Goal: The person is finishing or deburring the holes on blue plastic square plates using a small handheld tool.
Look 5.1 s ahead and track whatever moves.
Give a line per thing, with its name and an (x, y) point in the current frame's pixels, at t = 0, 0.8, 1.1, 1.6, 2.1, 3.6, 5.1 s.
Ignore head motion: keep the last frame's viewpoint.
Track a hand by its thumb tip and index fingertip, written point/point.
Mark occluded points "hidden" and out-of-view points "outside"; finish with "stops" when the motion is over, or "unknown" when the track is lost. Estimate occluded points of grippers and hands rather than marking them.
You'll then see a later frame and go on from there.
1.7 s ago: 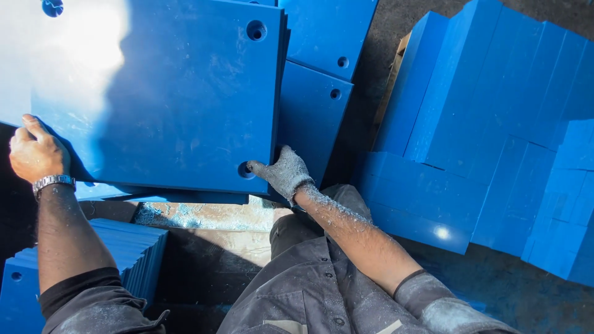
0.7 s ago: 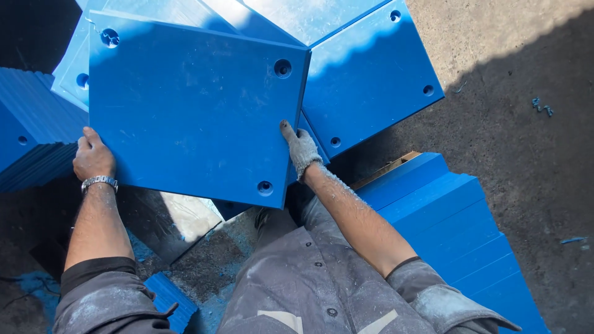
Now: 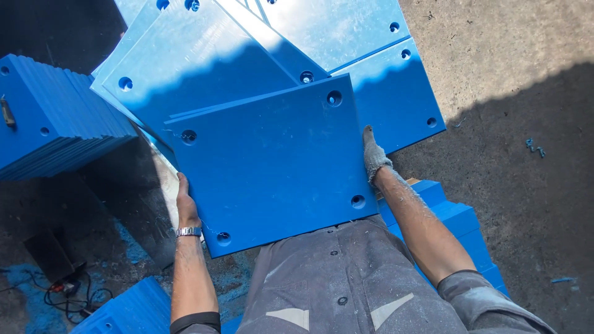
bunch of blue plastic plates: (274, 162) (488, 96) (521, 70) (564, 41) outside outside outside
left hand: (180, 178)/(188, 171) (401, 114)/(388, 129) (439, 76)/(422, 93) (515, 35)/(492, 59) outside outside outside
right hand: (366, 126)/(357, 140) outside/(556, 87) outside outside outside outside outside

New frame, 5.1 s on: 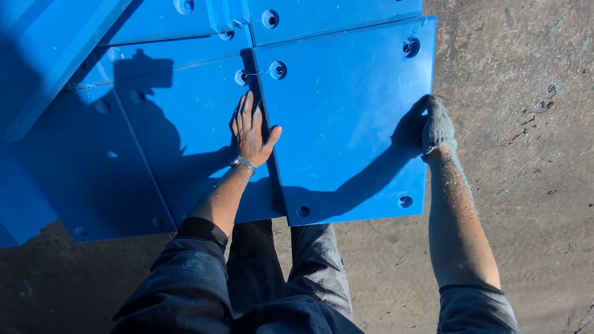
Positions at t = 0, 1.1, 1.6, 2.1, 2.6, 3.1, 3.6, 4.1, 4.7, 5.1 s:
bunch of blue plastic plates: (345, 125) (340, 116) (334, 114) (336, 114) (333, 113) (337, 121) (329, 155) (332, 148) stops
bunch of blue plastic plates: (37, 46) hidden hidden hidden hidden hidden hidden hidden (27, 60) (58, 33)
left hand: (275, 124)/(255, 102) (283, 138)/(263, 110) (276, 128)/(258, 114) (287, 131)/(269, 122) (282, 127)/(266, 119) (288, 172)/(275, 155) (287, 224)/(285, 208) (183, 230)/(188, 220) outside (16, 125)/outside
right hand: (434, 99)/(434, 100) (415, 65)/(428, 70) (424, 64)/(428, 70) (425, 62)/(437, 74) (413, 65)/(427, 73) (419, 124)/(430, 121) (419, 188)/(419, 193) (259, 226)/(250, 236) (34, 128)/(56, 117) (68, 118)/(72, 93)

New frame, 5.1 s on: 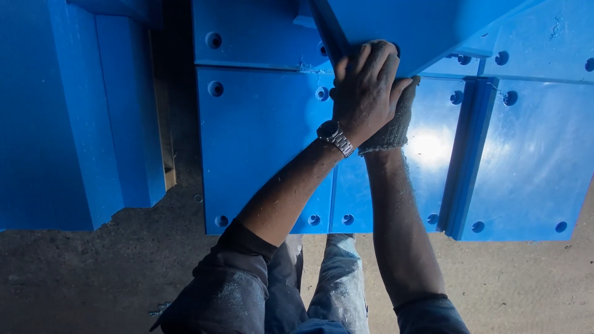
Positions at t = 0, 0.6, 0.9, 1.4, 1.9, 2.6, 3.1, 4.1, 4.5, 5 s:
bunch of blue plastic plates: (408, 19) (413, 30) (412, 105) (359, 202) (382, 188) (383, 180) (379, 178) (396, 157) (398, 153) (407, 157)
left hand: (405, 83)/(392, 57) outside (326, 59)/(302, 62) (318, 203)/(300, 192) (330, 211)/(309, 202) (347, 183)/(317, 164) (343, 186)/(316, 174) (355, 160)/(329, 151) stops
right hand: (406, 90)/(386, 70) (414, 114)/(400, 98) (399, 219)/(388, 212) (396, 272)/(385, 283) (434, 255)/(433, 250) (417, 265)/(424, 263) (417, 258)/(401, 255) (440, 230)/(425, 239) (441, 228)/(431, 241) (442, 230)/(429, 242)

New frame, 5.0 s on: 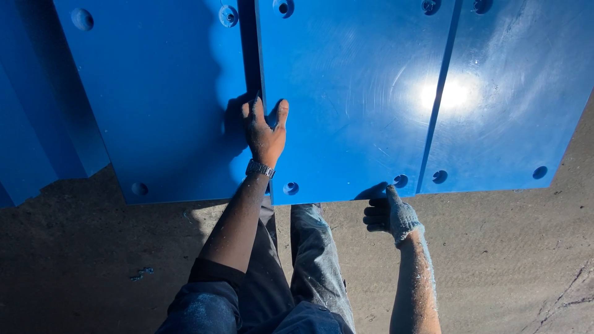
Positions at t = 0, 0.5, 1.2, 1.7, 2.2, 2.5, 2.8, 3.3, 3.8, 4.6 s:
bunch of blue plastic plates: hidden hidden hidden outside outside outside outside (320, 43) (246, 168) (174, 129)
left hand: (281, 103)/(254, 96) (265, 107)/(254, 93) (281, 119)/(267, 97) (282, 119)/(268, 97) (273, 108)/(260, 89) (275, 109)/(262, 89) (259, 95)/(250, 73) outside (121, 161)/(137, 157) (90, 161)/(106, 159)
right hand: (395, 183)/(385, 197) outside (471, 26)/outside (472, 13)/outside outside outside outside (299, 185)/(301, 177) (303, 274)/(315, 256) (233, 222)/(247, 208)

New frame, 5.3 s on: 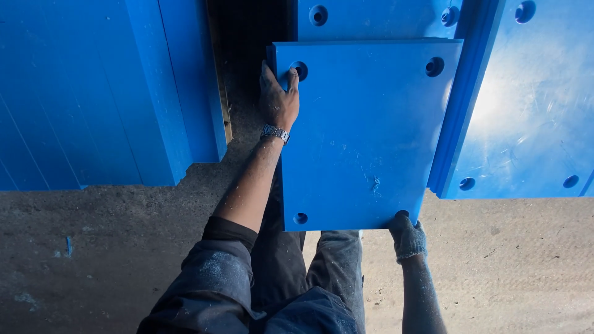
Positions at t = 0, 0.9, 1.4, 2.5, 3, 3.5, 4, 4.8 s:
bunch of blue plastic plates: (362, 130) (357, 117) (367, 94) (371, 92) (381, 95) stops
left hand: (295, 73)/(260, 62) (299, 58)/(266, 57) (313, 23)/(275, 26) (298, 27)/(279, 20) outside outside unknown
right hand: (402, 216)/(406, 212) (420, 202)/(396, 192) (422, 186)/(397, 183) outside outside outside outside outside

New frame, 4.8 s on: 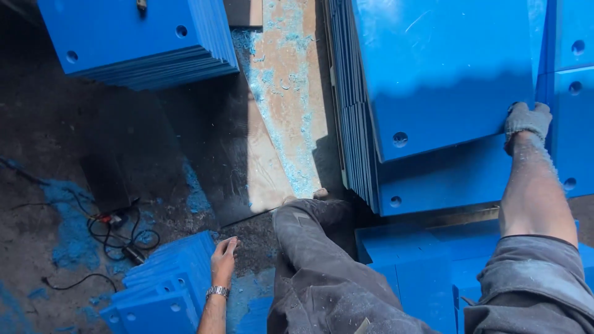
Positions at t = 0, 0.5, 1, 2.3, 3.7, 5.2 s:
bunch of blue plastic plates: (445, 60) (384, 78) (388, 87) outside outside outside
left hand: (231, 247)/(233, 246) (313, 56)/(316, 62) (345, 3)/(327, 24) outside outside outside
right hand: (520, 105)/(539, 103) (439, 135)/(457, 138) (424, 140)/(442, 143) outside outside outside

